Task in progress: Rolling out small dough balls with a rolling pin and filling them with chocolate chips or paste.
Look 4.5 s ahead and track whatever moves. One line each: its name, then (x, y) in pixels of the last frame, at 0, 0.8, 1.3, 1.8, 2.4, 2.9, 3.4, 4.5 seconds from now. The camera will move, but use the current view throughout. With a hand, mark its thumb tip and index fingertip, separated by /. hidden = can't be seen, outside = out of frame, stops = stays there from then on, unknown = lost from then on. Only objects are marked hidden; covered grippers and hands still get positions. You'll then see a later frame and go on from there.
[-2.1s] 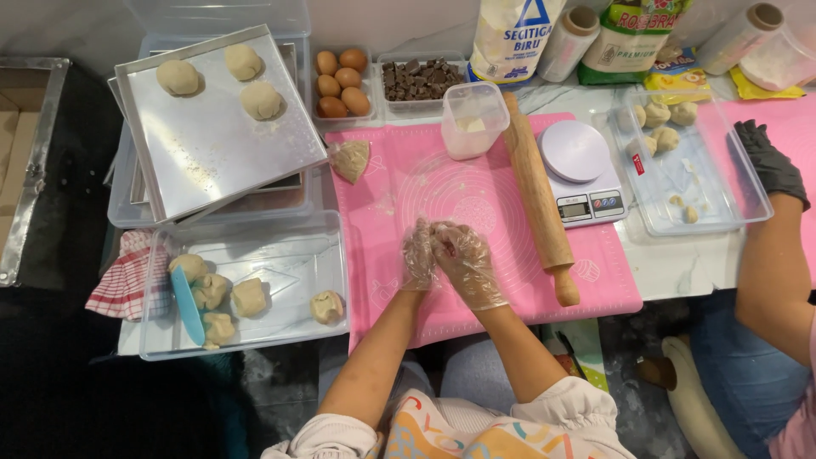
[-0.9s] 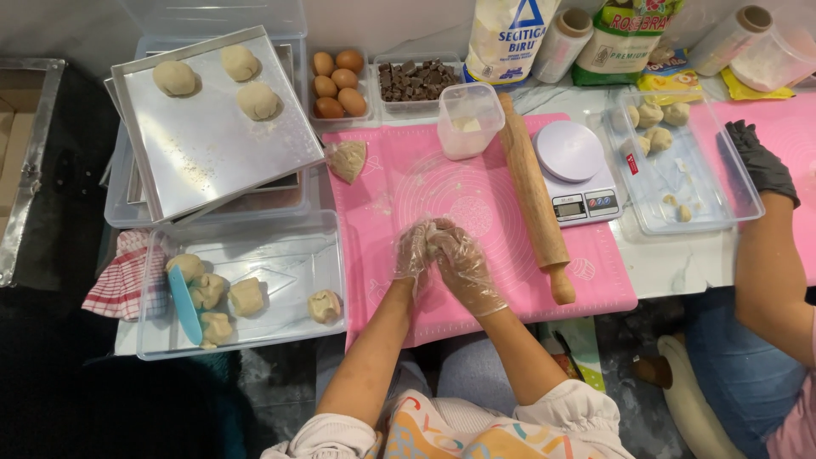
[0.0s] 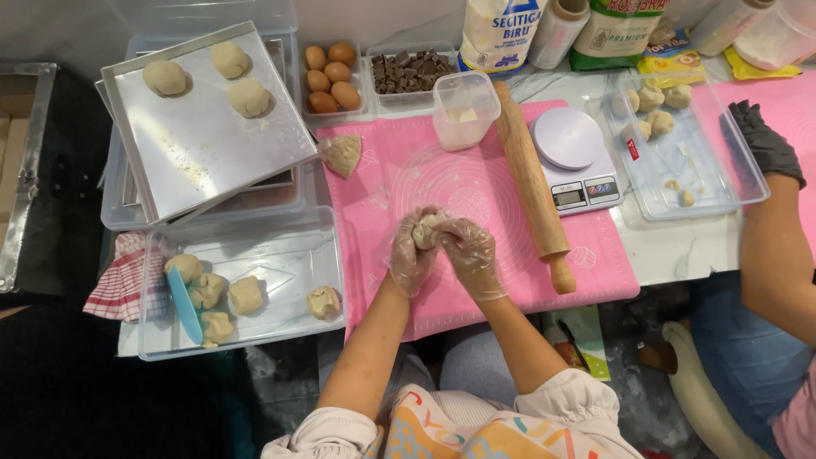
smooth round dough ball: (427, 232) (425, 228) (431, 231) (434, 227) (436, 224) (443, 225) (435, 221) hidden
left hand: (419, 211)/(437, 207) (417, 209)/(428, 206) (426, 218)/(439, 217) (430, 210)/(440, 206) (423, 212)/(427, 199) (416, 220)/(415, 203) (407, 211)/(403, 188) (381, 229)/(368, 206)
right hand: (437, 234)/(435, 228) (436, 234)/(435, 226) (431, 241)/(435, 225) (436, 234)/(435, 228) (451, 227)/(448, 220) (462, 201)/(437, 181) (456, 196)/(431, 192) (418, 235)/(406, 204)

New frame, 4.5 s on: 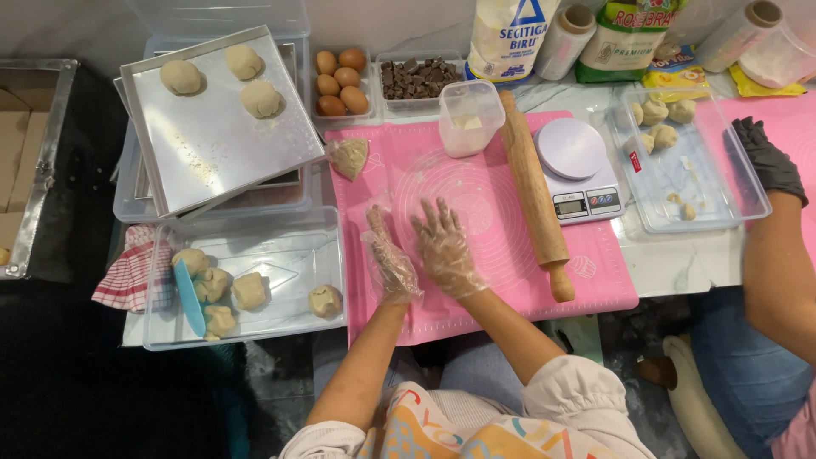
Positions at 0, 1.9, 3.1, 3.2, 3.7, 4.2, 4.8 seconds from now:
left hand: (387, 235)/(375, 212) (418, 240)/(411, 211) (406, 211)/(417, 194) (374, 223)/(394, 194) (404, 232)/(394, 210) (413, 240)/(411, 218) (402, 236)/(401, 213)
right hand: (423, 242)/(413, 212) (488, 198)/(470, 179) (483, 214)/(485, 195) (486, 206)/(488, 185) (429, 256)/(427, 237) (420, 217)/(424, 205) (415, 238)/(414, 219)

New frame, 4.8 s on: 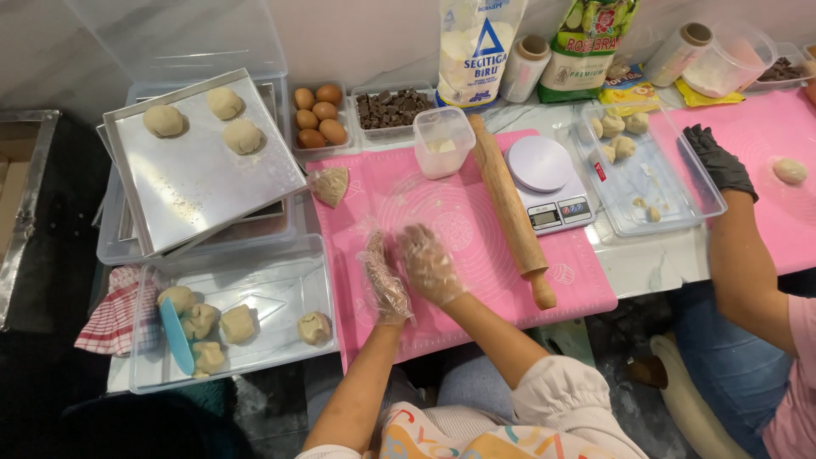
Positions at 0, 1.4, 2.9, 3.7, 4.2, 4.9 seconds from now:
left hand: (386, 256)/(385, 233) (389, 233)/(394, 209) (366, 248)/(371, 225) (402, 272)/(397, 247) (380, 254)/(383, 232) (432, 262)/(413, 243)
right hand: (400, 258)/(398, 239) (456, 225)/(452, 212) (431, 211)/(415, 200) (471, 210)/(451, 185) (458, 202)/(439, 190) (445, 206)/(423, 198)

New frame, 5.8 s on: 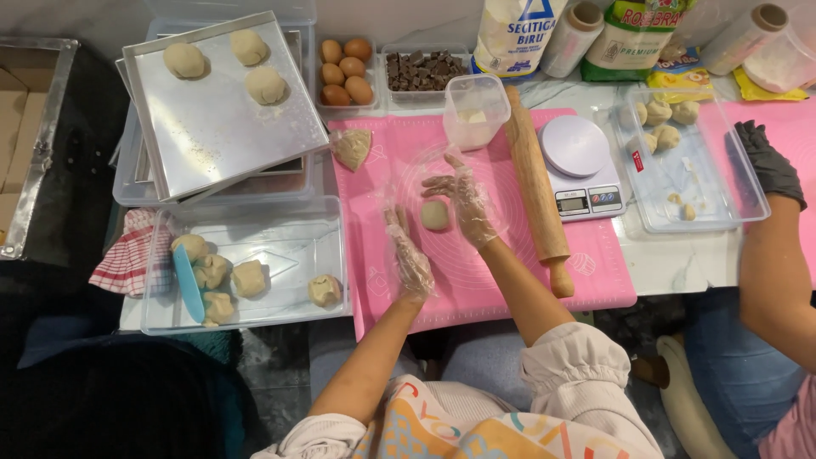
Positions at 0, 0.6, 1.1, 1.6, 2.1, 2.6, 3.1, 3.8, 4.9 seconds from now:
left hand: (406, 231)/(393, 216) (412, 237)/(399, 214) (399, 228)/(392, 210) (404, 212)/(406, 194) (394, 225)/(395, 201) (420, 218)/(425, 197) (426, 215)/(425, 200) (444, 210)/(454, 199) (349, 323)/(333, 298)
right hand: (462, 175)/(446, 156) (473, 175)/(451, 152) (448, 211)/(438, 181) (489, 184)/(473, 171) (475, 183)/(467, 173) (487, 201)/(472, 181) (476, 202)/(468, 184) (459, 205)/(453, 185) (441, 216)/(440, 203)

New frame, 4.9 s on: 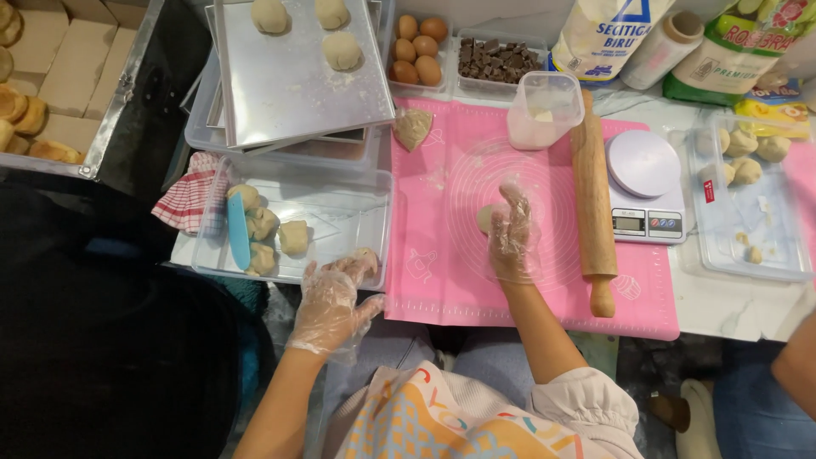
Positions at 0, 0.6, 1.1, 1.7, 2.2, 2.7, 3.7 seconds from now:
left hand: (382, 299)/(369, 272) (349, 283)/(350, 287) (338, 285)/(347, 287) (347, 282)/(353, 285) (385, 299)/(380, 281) (477, 228)/(483, 204) (446, 212)/(456, 184)
right hand: (493, 211)/(496, 197) (412, 269)/(406, 241) (377, 289)/(384, 222) (378, 295)/(372, 264) (513, 219)/(507, 216) (530, 194)/(522, 177) (537, 206)/(526, 188)

